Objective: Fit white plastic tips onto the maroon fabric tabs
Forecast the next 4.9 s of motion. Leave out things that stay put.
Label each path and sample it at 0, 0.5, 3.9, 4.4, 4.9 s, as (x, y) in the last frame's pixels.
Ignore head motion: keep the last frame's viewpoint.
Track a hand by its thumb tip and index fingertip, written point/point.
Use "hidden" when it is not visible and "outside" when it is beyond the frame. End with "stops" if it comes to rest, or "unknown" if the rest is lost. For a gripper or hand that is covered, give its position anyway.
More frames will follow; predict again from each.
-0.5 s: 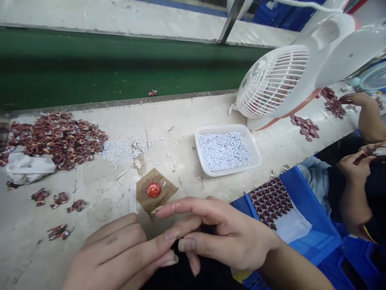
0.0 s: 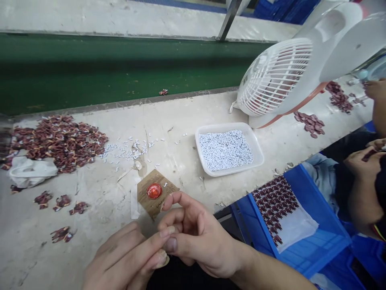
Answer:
white plastic tip: hidden hidden (173, 248) (163, 251) (162, 220)
right hand: (159, 273)/(164, 213) (160, 197)/(164, 189) (170, 246)/(177, 212) (162, 258)/(168, 208) (161, 215)/(176, 202)

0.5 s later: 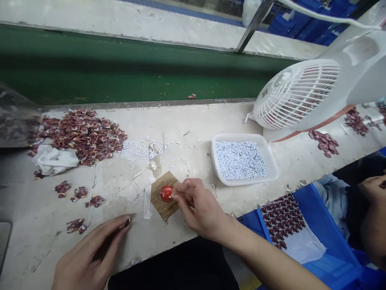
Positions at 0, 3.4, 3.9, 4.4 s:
white plastic tip: hidden (205, 255) (188, 255) (182, 223)
right hand: (174, 199)/(178, 191) (211, 253)/(200, 217) (193, 263)/(187, 212) (182, 218)/(194, 207)

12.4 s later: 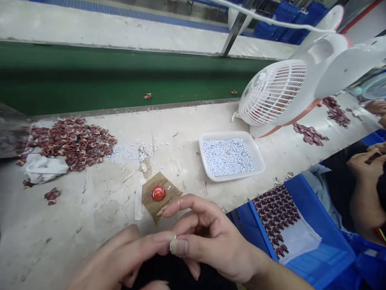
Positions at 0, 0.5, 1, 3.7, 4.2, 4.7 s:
white plastic tip: hidden hidden hidden (153, 250) (155, 243) (165, 253)
right hand: (166, 263)/(160, 220) (164, 274)/(161, 221) (165, 237)/(172, 209) (149, 252)/(181, 222) (152, 243)/(181, 221) (164, 239)/(171, 226)

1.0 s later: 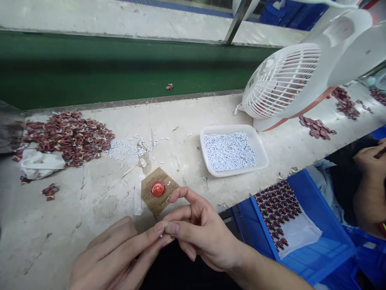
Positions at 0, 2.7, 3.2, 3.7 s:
white plastic tip: hidden (150, 248) (152, 241) (163, 250)
right hand: (163, 235)/(171, 205) (146, 251)/(180, 218) (148, 241)/(179, 218) (161, 238)/(170, 223)

